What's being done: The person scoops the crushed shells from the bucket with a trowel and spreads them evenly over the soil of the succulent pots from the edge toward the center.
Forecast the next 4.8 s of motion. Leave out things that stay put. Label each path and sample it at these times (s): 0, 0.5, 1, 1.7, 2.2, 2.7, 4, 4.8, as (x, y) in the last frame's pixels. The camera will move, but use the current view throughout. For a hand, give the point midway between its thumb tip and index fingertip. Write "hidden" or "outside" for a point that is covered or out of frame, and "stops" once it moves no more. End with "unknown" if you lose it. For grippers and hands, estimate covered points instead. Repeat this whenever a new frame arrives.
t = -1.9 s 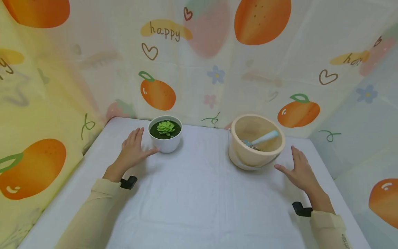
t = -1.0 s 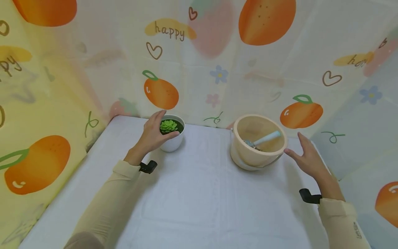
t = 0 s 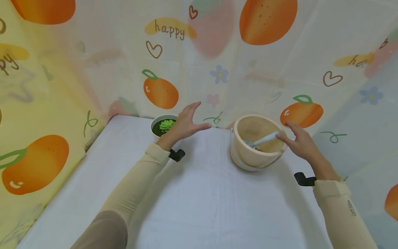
light blue garden trowel: (260, 141) (260, 141) (260, 141) (261, 141) (261, 142) (256, 134) (263, 133) (253, 133)
left hand: (202, 113) (217, 120) (227, 128) (236, 133) stops
right hand: (276, 128) (272, 127) (266, 131) (265, 135) (266, 139) (255, 130) (262, 128) (250, 124)

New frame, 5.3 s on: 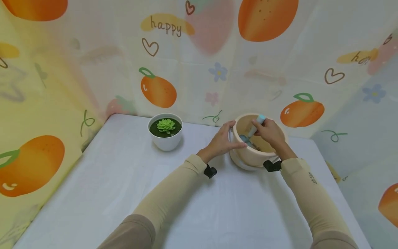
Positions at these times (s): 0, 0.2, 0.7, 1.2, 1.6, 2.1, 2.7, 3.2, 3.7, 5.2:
light blue garden trowel: (252, 132) (253, 132) (255, 134) (258, 131) (260, 129) (262, 129) (267, 128) (272, 127) (274, 126) (271, 124)
right hand: (249, 124) (250, 124) (252, 124) (260, 120) (266, 116) (270, 116) (280, 116) (286, 115) (289, 114) (291, 113)

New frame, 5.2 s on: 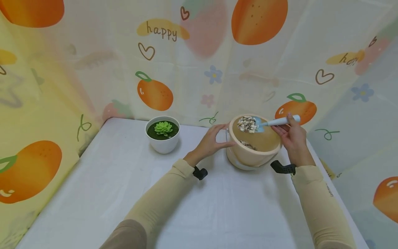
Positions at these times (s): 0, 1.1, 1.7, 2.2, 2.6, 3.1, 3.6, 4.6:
light blue garden trowel: (266, 124) (248, 116) (236, 117) (227, 116) (216, 114) (206, 115) (195, 115) (183, 119)
left hand: (226, 134) (211, 127) (199, 123) (189, 122) (177, 120) (168, 121) (161, 122) (152, 128)
right hand: (284, 113) (266, 106) (251, 108) (242, 107) (230, 105) (220, 104) (209, 104) (195, 108)

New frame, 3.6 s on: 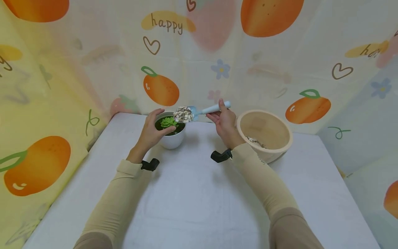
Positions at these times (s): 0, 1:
light blue garden trowel: (201, 112) (189, 116)
left hand: (167, 119) (158, 125)
right hand: (216, 101) (201, 105)

